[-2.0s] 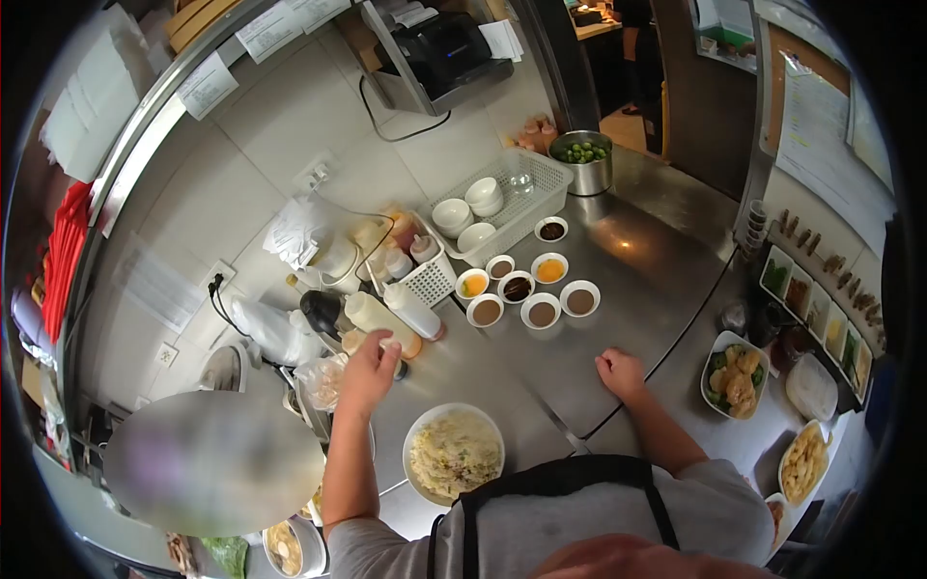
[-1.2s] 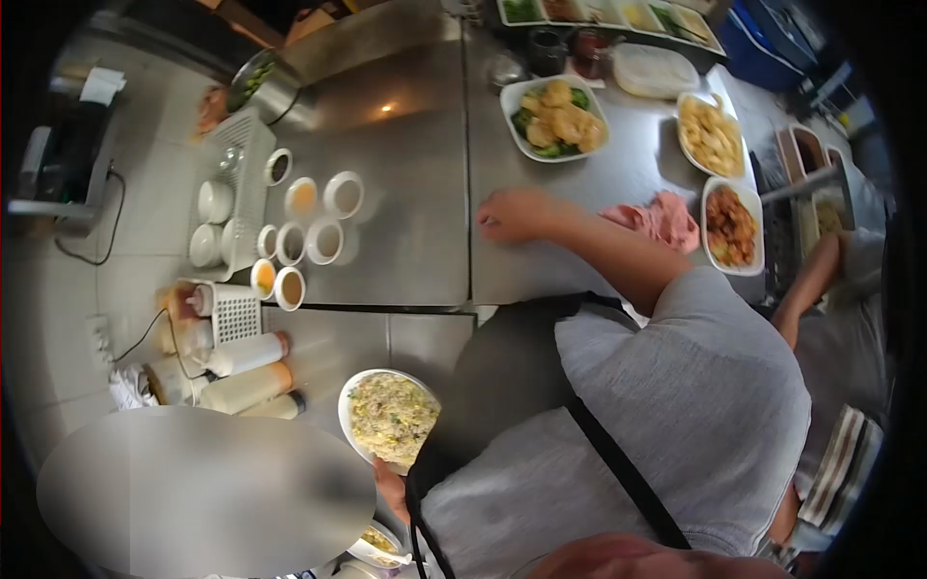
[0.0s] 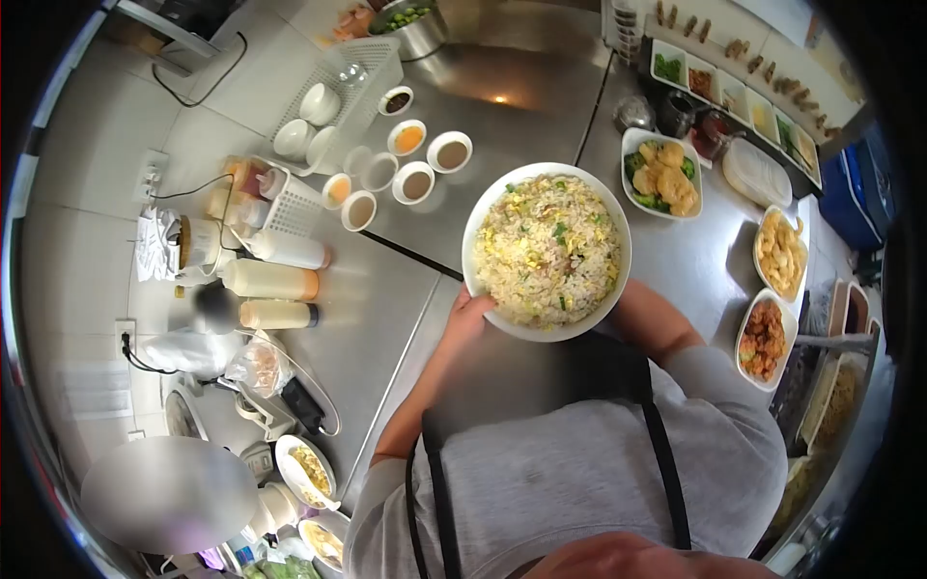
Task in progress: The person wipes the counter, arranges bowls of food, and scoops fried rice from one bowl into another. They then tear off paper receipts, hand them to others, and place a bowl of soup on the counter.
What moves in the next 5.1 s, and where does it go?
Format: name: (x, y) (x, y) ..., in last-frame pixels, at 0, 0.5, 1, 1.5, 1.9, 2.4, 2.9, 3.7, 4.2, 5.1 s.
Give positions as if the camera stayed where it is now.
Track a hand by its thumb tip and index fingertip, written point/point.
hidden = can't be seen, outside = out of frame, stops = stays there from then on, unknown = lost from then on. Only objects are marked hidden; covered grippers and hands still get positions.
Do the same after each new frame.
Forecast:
large white bowl of fried rice: (547, 252) (546, 157) (542, 135) stops
pink cloth: hidden (584, 262) (522, 243) (510, 238) (514, 243) (528, 253) (524, 262) (518, 264) (473, 311) hidden
left hand: (492, 298)/(495, 274) (522, 192)/(512, 183) outside outside unknown
right hand: (550, 198)/(526, 197) (587, 221)/(569, 241) (504, 224)/(493, 247) (505, 215)/(491, 243) (505, 221)/(493, 246) (505, 224)/(494, 246) (503, 224)/(490, 244) (494, 232)/(486, 250) (429, 296)/(422, 266) outside

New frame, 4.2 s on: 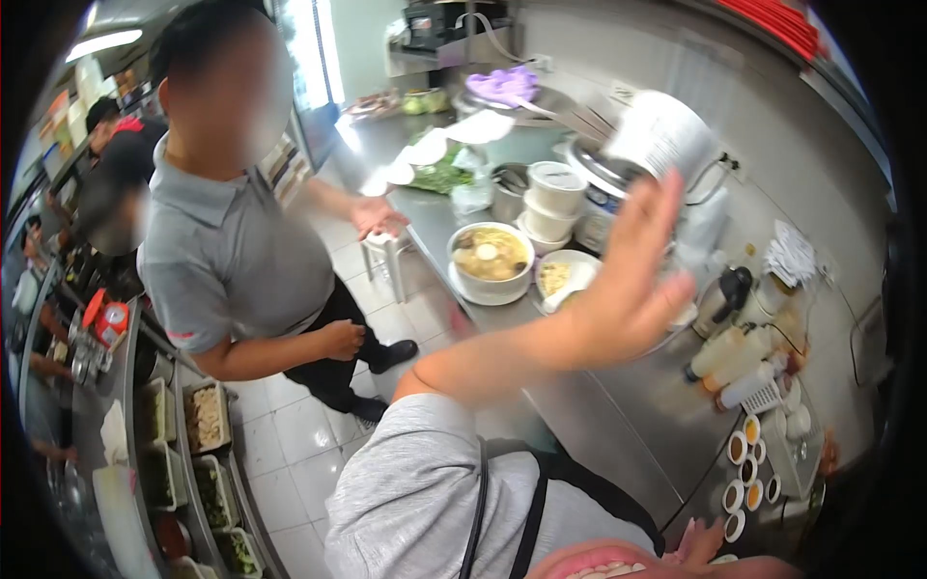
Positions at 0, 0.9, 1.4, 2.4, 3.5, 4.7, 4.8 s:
strip of paper receipts: (655, 140) (467, 418) (500, 420) (459, 329) (495, 375) (509, 290) (539, 301)
left hand: (680, 290)/(668, 181) (468, 505)/(464, 445) (479, 475)/(490, 439) (455, 352)/(464, 334) (491, 388)/(489, 370) (506, 368)/(511, 321) (527, 365)/(530, 349)
right hand: (703, 513)/(715, 510) (550, 385)/(488, 419) (526, 426)/(516, 421) (547, 412)/(542, 395) (661, 185)/(651, 175) (527, 293)/(524, 275) (556, 294)/(555, 273)

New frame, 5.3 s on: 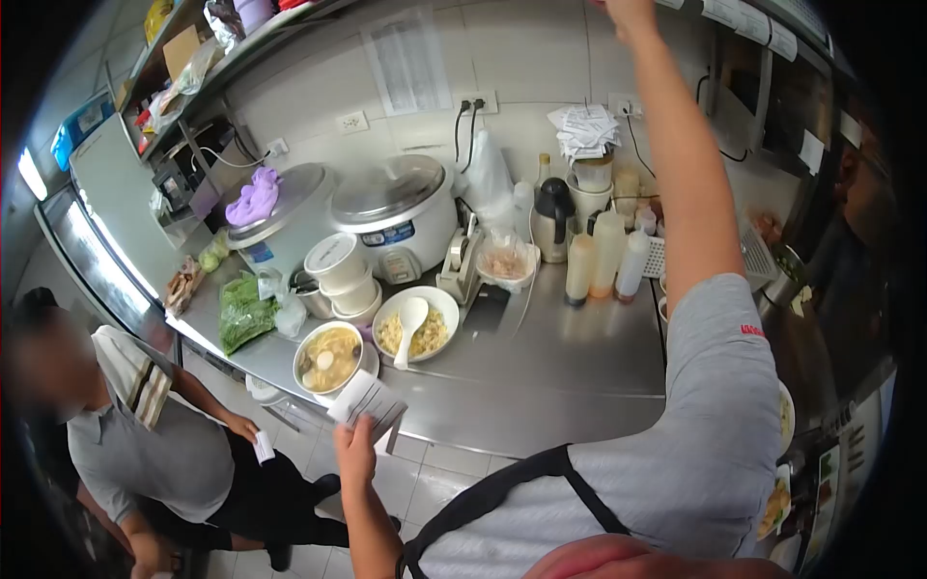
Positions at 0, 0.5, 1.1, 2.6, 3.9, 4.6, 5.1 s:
strip of paper receipts: (368, 407) (356, 422) (338, 458) hidden (151, 511) (164, 554) hidden
single paper receipt: hidden hidden hidden outside (179, 529) (130, 577) hidden
left hand: (366, 417)/(370, 406) (353, 427)/(353, 415) (327, 466)/(324, 447) unknown
right hand: outside (606, 23)/(606, 17) (568, 60)/(568, 48) outside (179, 530)/(178, 523) (157, 571)/(156, 565) outside

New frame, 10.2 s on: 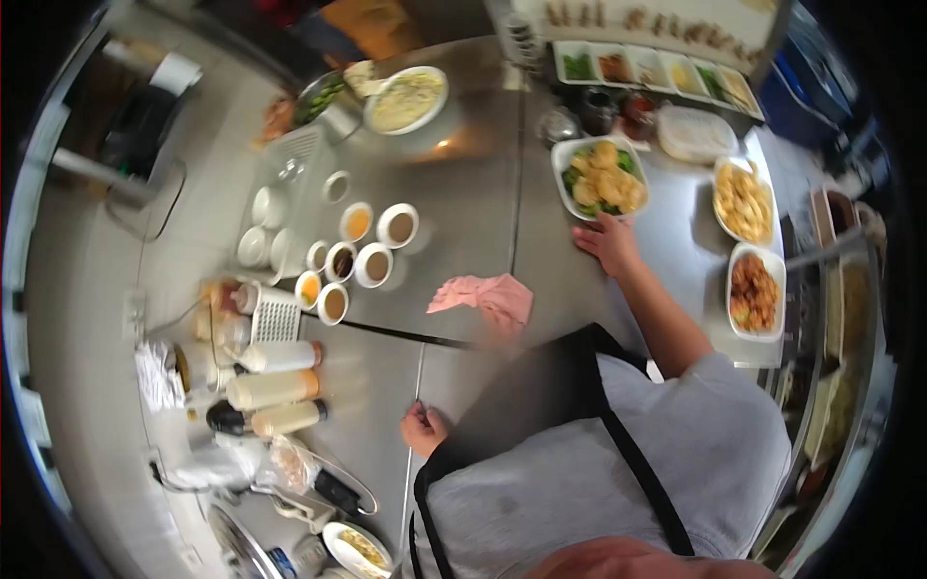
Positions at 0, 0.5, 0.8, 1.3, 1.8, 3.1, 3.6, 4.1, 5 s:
square dish of broccoli and fried pieces: (601, 178) (517, 181) (487, 122) (489, 89) (480, 87) stops
bowl of noodle soup on a plate: outside outside outside outside outside outside outside outside (426, 287)
left hand: (430, 412)/(418, 407) (429, 412)/(417, 409) (427, 412)/(415, 409) (425, 411)/(415, 410) (426, 412)/(416, 409) outside outside outside (365, 301)/(372, 284)
right hand: (596, 214)/(604, 208) (537, 209)/(532, 194) (494, 148)/(493, 135) (476, 111)/(493, 103) (473, 158)/(477, 149) outside outside outside (481, 247)/(472, 221)

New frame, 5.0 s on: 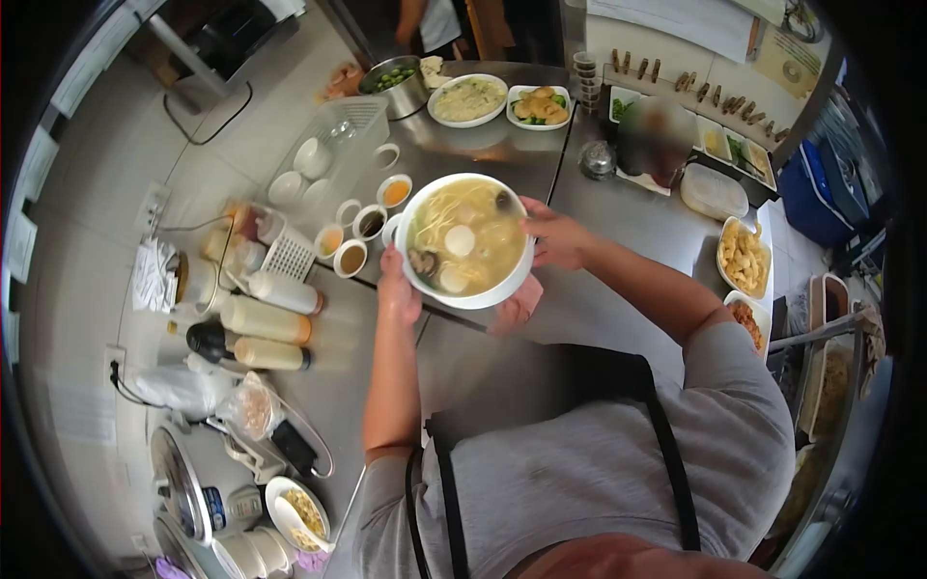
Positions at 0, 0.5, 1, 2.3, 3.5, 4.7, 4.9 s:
bowl of noodle soup on a plate: (465, 240) (514, 162) (492, 126) stops
small garnish spoon: hidden hidden hidden (623, 110) (602, 84) hidden hidden
left hand: (394, 252)/(403, 241) (460, 174)/(461, 174) (431, 142)/(449, 153) (474, 235)/(465, 221) (486, 238)/(478, 221) stops
right hand: (518, 223)/(511, 205) (563, 156)/(561, 158) (570, 122)/(551, 145) (627, 112)/(628, 111) (625, 90)/(624, 91) (667, 121)/(670, 121) (653, 121)/(662, 120)

